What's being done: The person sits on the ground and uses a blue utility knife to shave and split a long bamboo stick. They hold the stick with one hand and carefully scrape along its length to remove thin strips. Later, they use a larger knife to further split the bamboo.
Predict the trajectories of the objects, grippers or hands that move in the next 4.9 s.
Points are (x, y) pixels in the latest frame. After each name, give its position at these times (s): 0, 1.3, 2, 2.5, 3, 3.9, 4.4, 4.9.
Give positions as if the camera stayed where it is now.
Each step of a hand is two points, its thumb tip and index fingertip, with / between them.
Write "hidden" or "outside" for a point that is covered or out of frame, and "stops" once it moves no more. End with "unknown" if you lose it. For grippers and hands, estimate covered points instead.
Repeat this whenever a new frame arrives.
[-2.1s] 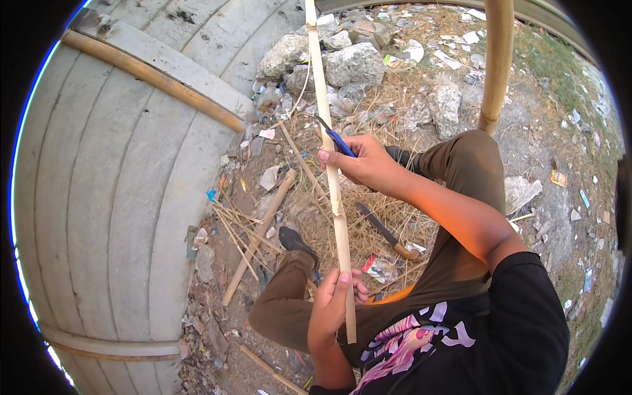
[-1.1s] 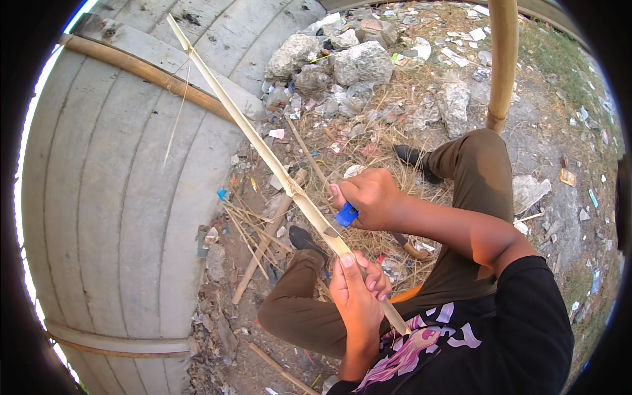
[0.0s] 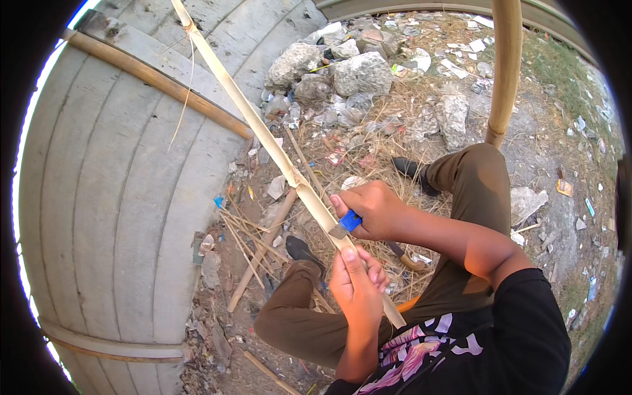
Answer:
long split bamboo strip: (294, 180) (307, 183) (312, 180) (307, 183) (309, 181) (271, 166) (274, 158) (243, 163)
blue utility knife: (350, 221) (345, 203) (352, 207) (348, 207) (346, 187) (347, 233) (348, 224) (347, 244)
left hand: (347, 250)/(366, 258) (360, 261)/(379, 270) (360, 260)/(380, 269) (364, 267)/(384, 277) (345, 253)/(364, 246) (343, 256)/(357, 264) (350, 263)/(368, 275) (339, 263)/(357, 275)
right hand: (337, 201)/(349, 209) (335, 198)/(348, 208) (340, 193)/(357, 202) (345, 227)/(368, 226) (325, 200)/(332, 206) (334, 224)/(348, 227) (337, 216)/(346, 216) (337, 228)/(347, 230)

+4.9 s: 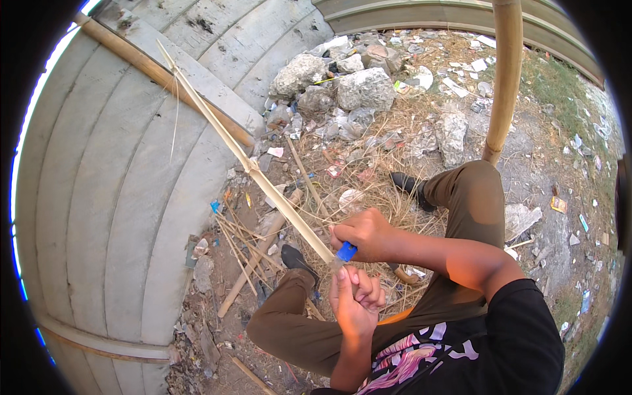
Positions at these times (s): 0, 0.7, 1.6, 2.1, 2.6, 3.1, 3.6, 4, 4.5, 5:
long split bamboo strip: (251, 167) (281, 163) (259, 158) (280, 159) (261, 143) (375, 122) (255, 149) (253, 150) (249, 162) (278, 162)
blue utility knife: (347, 252) (353, 233) (347, 244) (350, 230) (348, 231) (342, 204) (348, 232) (348, 240) (350, 241) (358, 232)
left hand: (339, 270)/(356, 282) (354, 270)/(370, 283) (338, 266)/(353, 279) (355, 271)/(369, 286) (340, 258)/(356, 272) (410, 277)/(415, 293) (343, 264)/(360, 275) (337, 264)/(353, 278) (346, 270)/(362, 283) (360, 264)/(375, 277)
right hand: (337, 237)/(347, 238) (344, 230)/(349, 224) (346, 240)/(347, 235) (344, 226)/(349, 220) (344, 228)/(348, 225) (343, 210)/(348, 208) (341, 229)/(345, 227) (341, 234)/(348, 232) (340, 232)/(348, 227) (344, 222)/(355, 221)

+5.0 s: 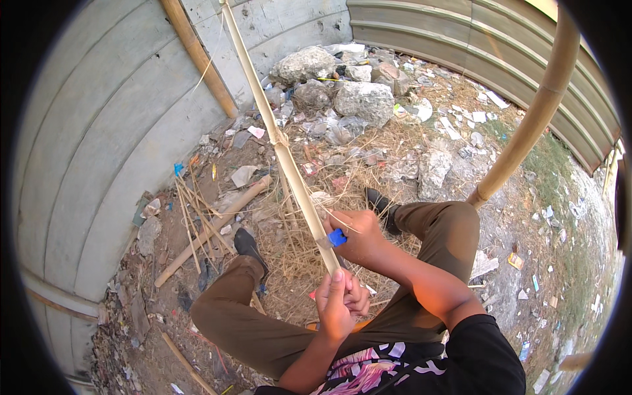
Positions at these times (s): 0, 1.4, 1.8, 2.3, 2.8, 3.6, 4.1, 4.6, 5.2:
long split bamboo strip: (279, 141) (252, 123) (220, 138) (270, 127) (196, 141) (198, 138) (292, 132) (271, 129) (330, 127)
blue utility knife: (337, 238) (326, 228) (307, 244) (316, 208) (287, 260) (291, 259) (327, 203) (318, 224) (353, 186)
left hand: (335, 271)/(348, 287) (321, 271)/(335, 286) (297, 271)/(316, 286) (319, 274)/(335, 292) (272, 272)/(291, 285) (277, 272)/(296, 288) (335, 277)/(347, 295) (321, 277)/(335, 294) (350, 277)/(358, 294)
right hand: (325, 224)/(337, 225) (310, 218)/(319, 222) (292, 226)/(310, 237) (300, 213)/(306, 210) (287, 257)/(291, 253) (289, 252)/(294, 248) (308, 204)/(317, 205) (307, 216)/(319, 217) (331, 188)/(337, 190)

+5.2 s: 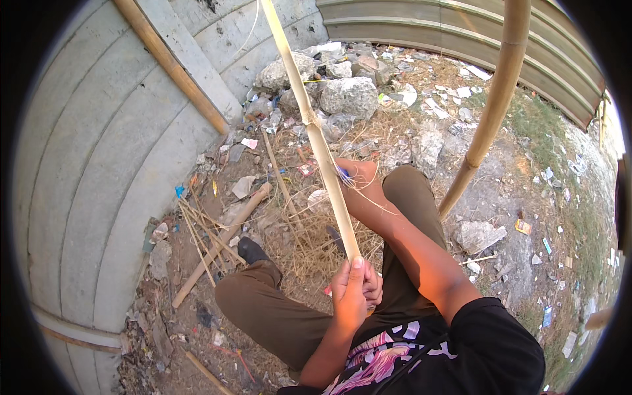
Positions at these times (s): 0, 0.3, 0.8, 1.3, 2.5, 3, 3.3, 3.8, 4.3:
long split bamboo strip: (311, 122) (239, 135) (261, 133) (294, 124) (216, 151) (219, 146) (277, 136) (256, 160) (207, 169)
blue utility knife: (343, 174) (313, 226) (319, 209) (332, 178) (279, 212) (285, 216) (307, 172) (297, 201) (293, 238)
left hand: (353, 258)/(364, 275) (312, 257)/(329, 271) (325, 261)/(339, 277) (348, 267)/(359, 283) (289, 248)/(308, 260) (294, 256)/(316, 269) (328, 254)/(344, 271) (315, 256)/(332, 270) (280, 259)/(299, 269)
right hand: (322, 179)/(329, 180) (308, 218)/(315, 218) (307, 208)/(315, 207) (309, 184)/(319, 179) (270, 218)/(274, 211) (273, 220)/(280, 215) (290, 176)/(298, 181) (291, 205)/(300, 204) (294, 238)/(295, 233)

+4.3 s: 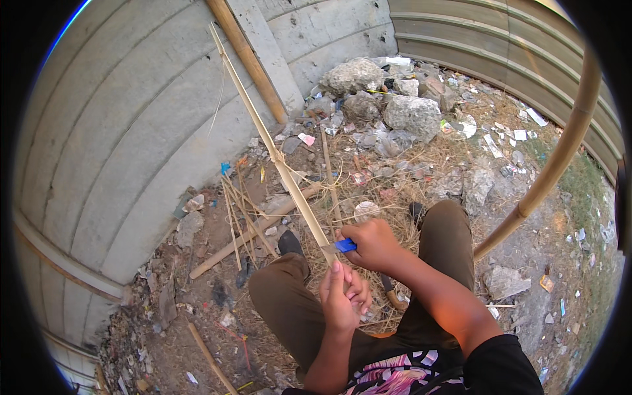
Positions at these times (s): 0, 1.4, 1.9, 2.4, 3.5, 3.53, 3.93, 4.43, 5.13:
long split bamboo strip: (278, 158) (346, 166) (344, 163) (323, 165) (312, 170) (317, 168) (338, 165) (348, 186) (339, 172)
blue utility knife: (345, 246) (364, 191) (367, 224) (358, 255) (378, 236) (377, 237) (385, 228) (379, 243) (372, 257)
left hand: (330, 264)/(347, 279) (364, 275)/(375, 293) (358, 272)/(368, 289) (348, 269)/(358, 286) (351, 267)/(367, 276) (352, 267)/(368, 274) (368, 266)/(383, 268) (366, 270)/(376, 277) (363, 272)/(372, 285)
right hand: (345, 246)/(347, 241) (362, 194)/(369, 193) (358, 228)/(367, 233) (355, 244)/(366, 253) (359, 238)/(363, 257) (358, 240)/(362, 258) (365, 232)/(368, 239) (366, 242)/(371, 250) (366, 249)/(375, 257)

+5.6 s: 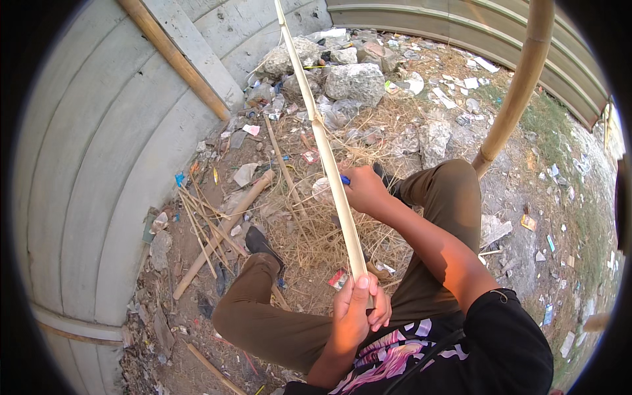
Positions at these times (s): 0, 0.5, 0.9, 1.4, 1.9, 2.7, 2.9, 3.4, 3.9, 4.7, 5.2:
long split bamboo strip: (316, 119) (252, 146) (233, 177) (243, 207) (274, 223) (205, 190) (212, 187) (199, 196) (191, 193) (189, 198) (176, 193)
blue utility knife: (345, 181) (345, 204) (342, 212) (376, 226) (391, 246) hidden hidden hidden hidden hidden hidden
machete with wooden handle: (369, 265) (369, 265) (369, 265) (369, 265) (347, 243) (291, 180) (283, 131) (216, 189) (222, 218) (195, 171) (205, 238)
left hand: (359, 275)/(374, 289) (342, 247)/(354, 248) (313, 242)/(314, 234) (289, 258)/(274, 244) (266, 271)/(282, 263) (142, 143)/(140, 146) (154, 137)/(149, 141) (144, 162)/(136, 163) (158, 174)/(152, 172) (155, 179)/(152, 177) (148, 174)/(144, 170)
right hand: (339, 184)/(345, 190) (325, 226)/(321, 220) (329, 227)/(324, 222) (375, 237)/(379, 233) (374, 276)/(376, 272) (312, 183)/(319, 198) (303, 185)/(308, 203) (266, 228)/(286, 235) (271, 230)/(288, 240) (277, 245)/(283, 253) (277, 229)/(287, 247)

